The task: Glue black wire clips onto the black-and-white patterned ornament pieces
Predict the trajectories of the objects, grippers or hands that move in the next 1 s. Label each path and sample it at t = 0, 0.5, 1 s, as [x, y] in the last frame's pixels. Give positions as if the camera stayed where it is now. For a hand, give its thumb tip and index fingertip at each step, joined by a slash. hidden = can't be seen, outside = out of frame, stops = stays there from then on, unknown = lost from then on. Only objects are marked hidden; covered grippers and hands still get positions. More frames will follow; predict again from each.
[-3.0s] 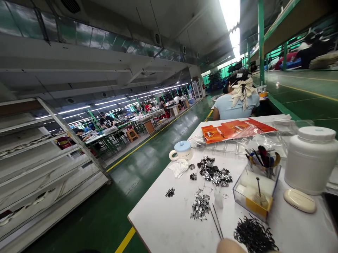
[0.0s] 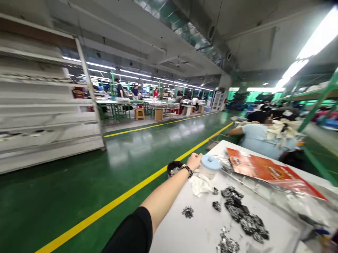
cream mug with handle: [208, 171] [206, 172] [227, 175]
light blue mug lid: [211, 162] [208, 161] [234, 160]
left hand: [200, 155]/[198, 154] [197, 155]/[195, 155] [213, 152]/[209, 155]

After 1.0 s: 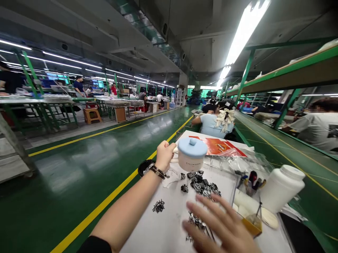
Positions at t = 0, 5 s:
cream mug with handle: [190, 161] [215, 214]
light blue mug lid: [192, 146] [242, 191]
left hand: [175, 143]/[172, 147] [202, 166]/[184, 168]

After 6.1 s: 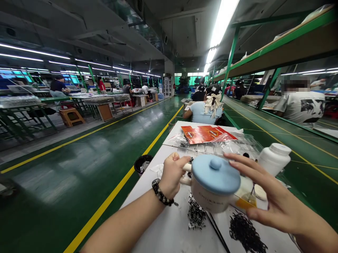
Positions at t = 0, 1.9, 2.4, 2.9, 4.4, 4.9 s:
cream mug with handle: [211, 197] [170, 150] stops
light blue mug lid: [216, 173] [170, 141] stops
small white glue squeeze bottle: hidden [218, 194] [218, 194] [218, 194] [235, 202] [253, 206]
black-and-white patterned ornament piece: hidden hidden hidden hidden [206, 208] [211, 219]
right hand: [243, 209]/[230, 167] [233, 192]/[225, 176] [231, 189]/[226, 178] [241, 191]/[236, 175] [231, 201]/[232, 198] [250, 204]/[250, 207]

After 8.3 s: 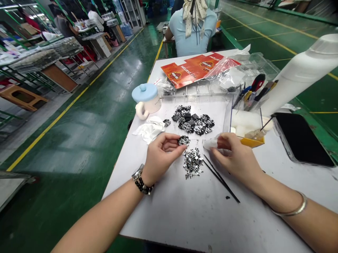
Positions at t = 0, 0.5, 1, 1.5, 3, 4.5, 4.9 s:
black-and-white patterned ornament piece: [184, 141] [180, 138] [207, 176] [214, 188] [214, 191] [212, 180] [212, 181]
black wire clip: hidden hidden [218, 163] [214, 164] [217, 179] stops
left hand: [188, 150]/[180, 140] [185, 145]/[176, 135] [207, 188]/[205, 168] [213, 204]/[213, 179] [211, 207]/[213, 183] [212, 194]/[217, 174] [214, 197]/[218, 174]
right hand: [214, 150]/[219, 141] [202, 173]/[201, 172] [220, 162]/[220, 166] [219, 164]/[218, 165] [225, 177]/[219, 179] [219, 185]/[217, 182] [217, 183]/[216, 181]

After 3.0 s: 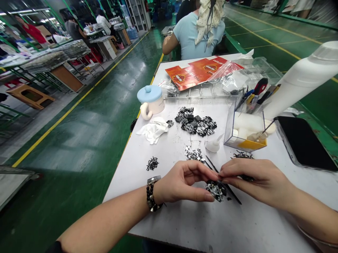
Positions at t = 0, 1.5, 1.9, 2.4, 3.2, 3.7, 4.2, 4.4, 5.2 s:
black-and-white patterned ornament piece: [216, 190] [214, 179] [215, 180] [214, 179] [215, 180] stops
left hand: [213, 205]/[215, 181] [214, 192]/[219, 172] [216, 195]/[220, 173] [216, 195]/[219, 172] [217, 194]/[218, 175] [217, 192]/[217, 173] [216, 193]/[218, 174] [217, 193]/[219, 175] [218, 194]/[221, 176]
right hand: [227, 177]/[221, 179] [221, 184]/[219, 181] [219, 182]/[218, 180] [222, 177]/[222, 182] [227, 182]/[224, 186] [226, 182]/[223, 186] [224, 181]/[222, 185] [225, 182]/[221, 185] [225, 181]/[223, 189]

